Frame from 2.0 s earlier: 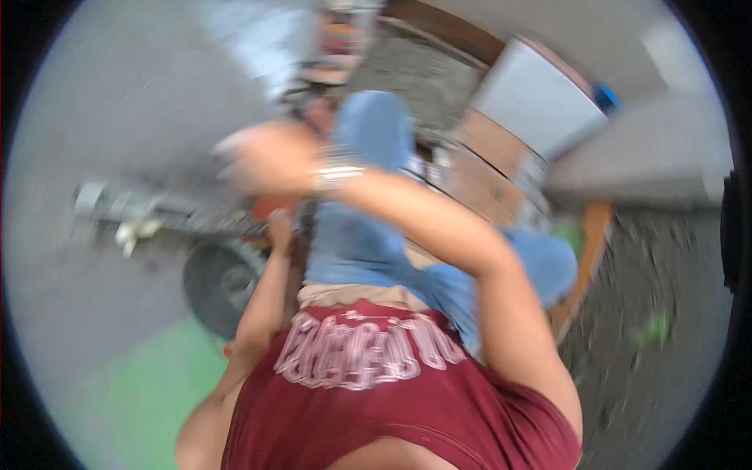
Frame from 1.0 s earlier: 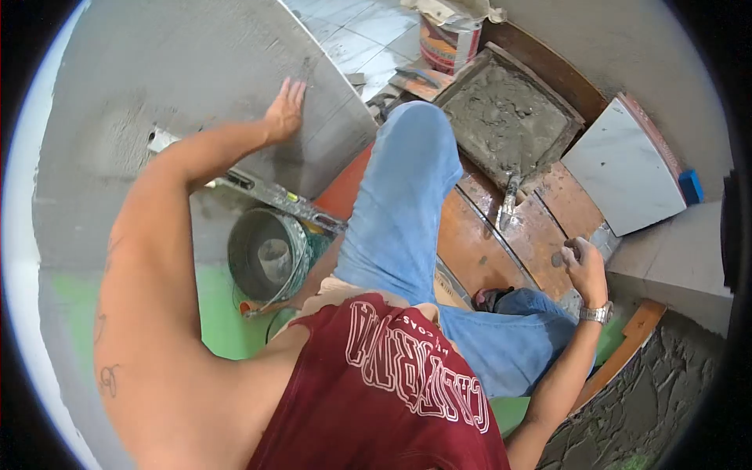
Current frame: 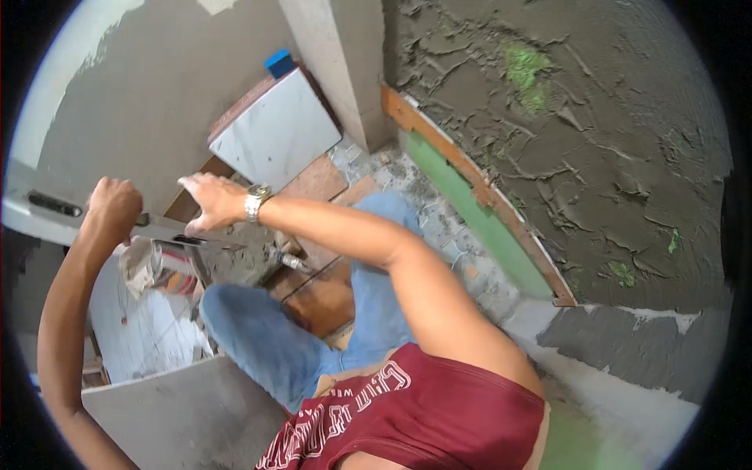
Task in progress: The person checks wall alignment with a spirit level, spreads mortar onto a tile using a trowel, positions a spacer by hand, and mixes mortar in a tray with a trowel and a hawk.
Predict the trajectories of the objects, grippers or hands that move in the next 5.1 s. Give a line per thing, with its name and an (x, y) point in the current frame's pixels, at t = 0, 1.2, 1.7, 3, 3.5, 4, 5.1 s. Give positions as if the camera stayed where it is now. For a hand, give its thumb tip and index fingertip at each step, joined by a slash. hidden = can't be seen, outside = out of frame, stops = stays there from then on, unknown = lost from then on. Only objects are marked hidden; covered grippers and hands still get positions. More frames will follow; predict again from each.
silver spirit level: (123, 223) (306, 86) stops
left hand: (124, 242)/(124, 219) (258, 221)/(252, 225) (301, 222)/(302, 224) (395, 131)/(400, 130) (400, 124)/(402, 118) (402, 125)/(403, 118) (395, 104)/(401, 90)
right hand: (189, 224)/(185, 182) (301, 107)/(314, 101) (387, 162)/(395, 160) (406, 148)/(407, 146) (407, 135)/(408, 134) (411, 129)/(411, 128) (407, 128)/(406, 123)

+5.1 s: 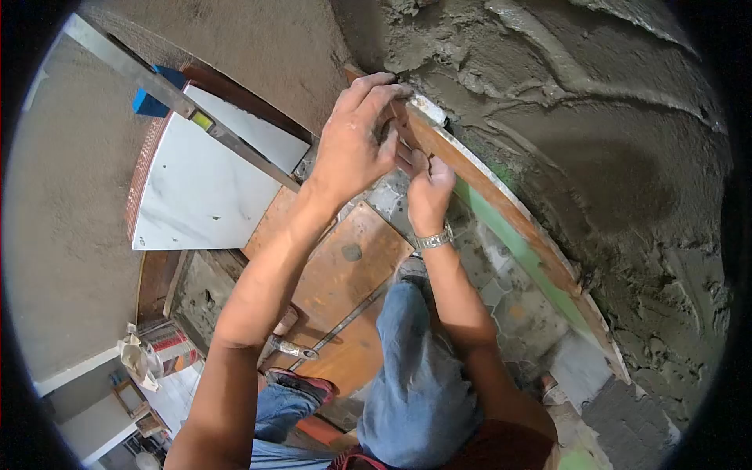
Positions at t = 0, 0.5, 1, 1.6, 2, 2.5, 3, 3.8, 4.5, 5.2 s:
folded cardboard spacer: (427, 108) (427, 108) (427, 108) (427, 108) (427, 108) (431, 115) (437, 116) (367, 143) (353, 203) (360, 202)
left hand: (388, 124)/(399, 89) (390, 121)/(393, 92) (385, 125)/(393, 90) (385, 124)/(391, 91) (397, 108)/(379, 87) (405, 93)/(389, 95) (396, 94)/(391, 89) (351, 167)/(339, 152) (337, 213)/(335, 199) (353, 221)/(349, 212)
right hand: (419, 150)/(415, 136) (421, 147)/(416, 133) (419, 149)/(415, 137) (419, 151)/(416, 137) (417, 152)/(417, 140) (419, 147)/(417, 136) (418, 149)/(418, 137) (413, 161)/(410, 151) (369, 210)/(371, 198) (366, 213)/(368, 210)

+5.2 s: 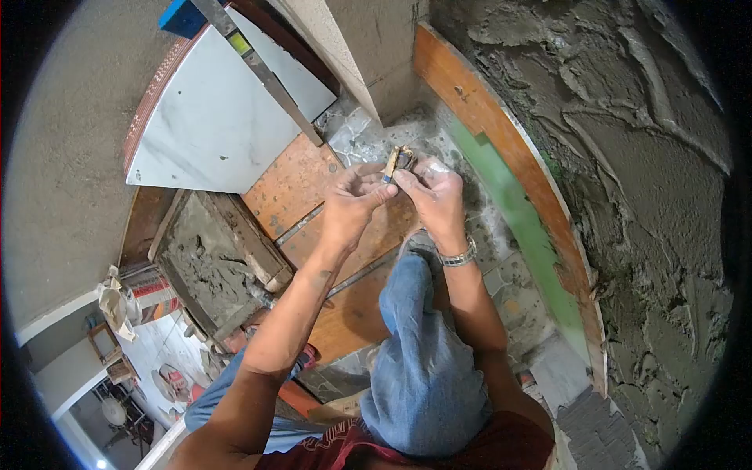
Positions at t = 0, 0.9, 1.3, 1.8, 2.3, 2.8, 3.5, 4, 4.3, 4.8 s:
folded cardboard spacer: (398, 163) (398, 177) (387, 177) (382, 182) (386, 202) (400, 187) (480, 56) (462, 22) (456, 32) (475, 50)
left hand: (390, 182)/(385, 171) (386, 183)/(386, 186) (382, 182)/(381, 169) (386, 193)/(382, 181) (393, 222)/(391, 204) (407, 192)/(402, 179) (483, 63)/(481, 39) (478, 36)/outside (480, 45)/(461, 24) (471, 56)/(476, 41)
right hand: (403, 176)/(405, 173) (406, 182)/(403, 172) (401, 187)/(402, 176) (397, 195)/(397, 186) (406, 208)/(401, 188) (413, 199)/(414, 180) (490, 162)/(530, 128) stops

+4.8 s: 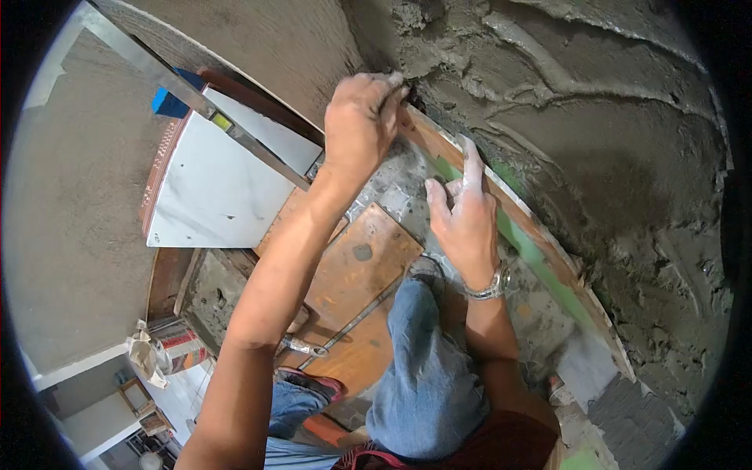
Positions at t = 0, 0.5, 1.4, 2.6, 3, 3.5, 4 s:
left hand: (398, 94)/(398, 80) (402, 127)/(401, 88) (333, 235)/(334, 216) (596, 302)/(575, 281) (595, 275)/(581, 259) (556, 244)/(546, 230) (535, 231)/(533, 223)
right hand: (439, 186)/(472, 145) (435, 185)/(471, 141) (473, 288)/(474, 262) (540, 397)/(542, 395) (540, 402)/(542, 399) (535, 409)/(536, 404) (522, 414)/(523, 407)

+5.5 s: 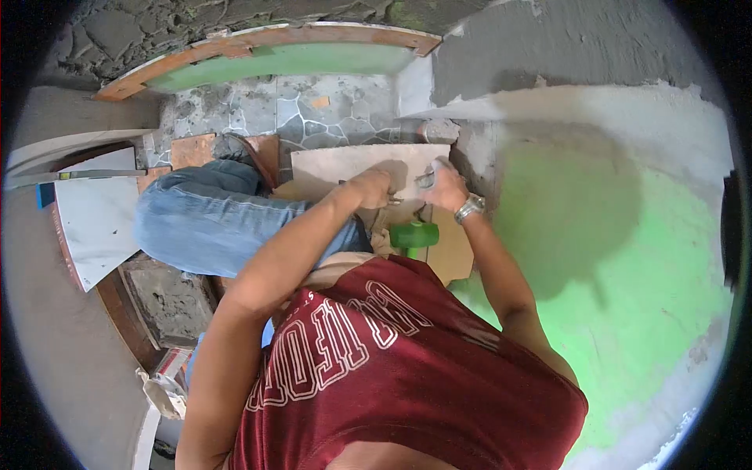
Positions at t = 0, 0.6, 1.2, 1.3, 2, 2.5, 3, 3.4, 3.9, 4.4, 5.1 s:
crumpled gray rag: (428, 180) (443, 182) (347, 164) (242, 188) hidden hidden hidden hidden hidden hidden hidden
left hand: (388, 200)/(381, 191) (366, 152)/(368, 132) (43, 306)/(57, 318) (62, 342)/(72, 354) unknown
right hand: (420, 189)/(430, 164) (436, 194)/(444, 175) (336, 139)/(319, 136) (223, 169)/(217, 168) unknown

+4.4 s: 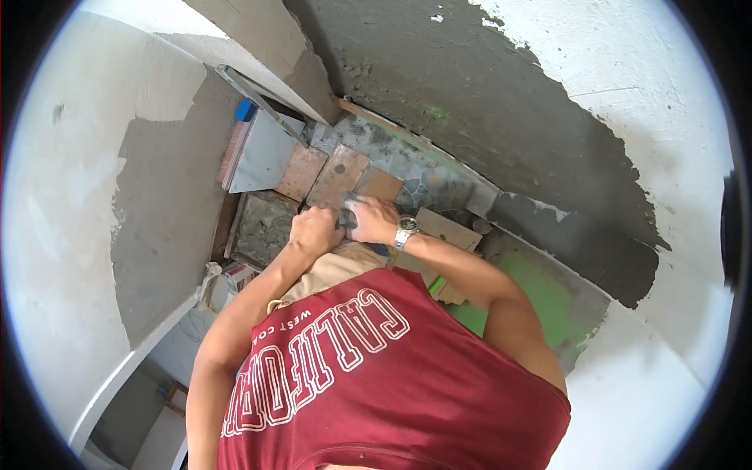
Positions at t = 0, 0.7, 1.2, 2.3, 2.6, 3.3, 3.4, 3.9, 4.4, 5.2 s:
mortar trowel: (320, 224) (320, 224) (320, 224) (320, 224) (313, 224) (271, 235) (269, 240) (256, 236) (259, 228) (273, 240)
crumpled gray rag: (345, 219) (337, 226) (330, 230) (301, 288) hidden hidden hidden hidden hidden hidden
left hand: (338, 232)/(333, 221) (331, 234)/(322, 231) (322, 239)/(318, 236) (297, 292)/(301, 294) (255, 278)/(250, 275) (235, 307)/(233, 305) (237, 317)/(236, 313) (235, 320)/(232, 318) stops
right hand: (353, 229)/(346, 206) (336, 248)/(337, 209) (331, 231)/(343, 223) (318, 241)/(319, 236) (311, 231)/(306, 221) (280, 241)/(282, 233) (275, 248)/(279, 238) (265, 237)/(265, 229) (271, 232)/(268, 224) (280, 238)/(275, 234)

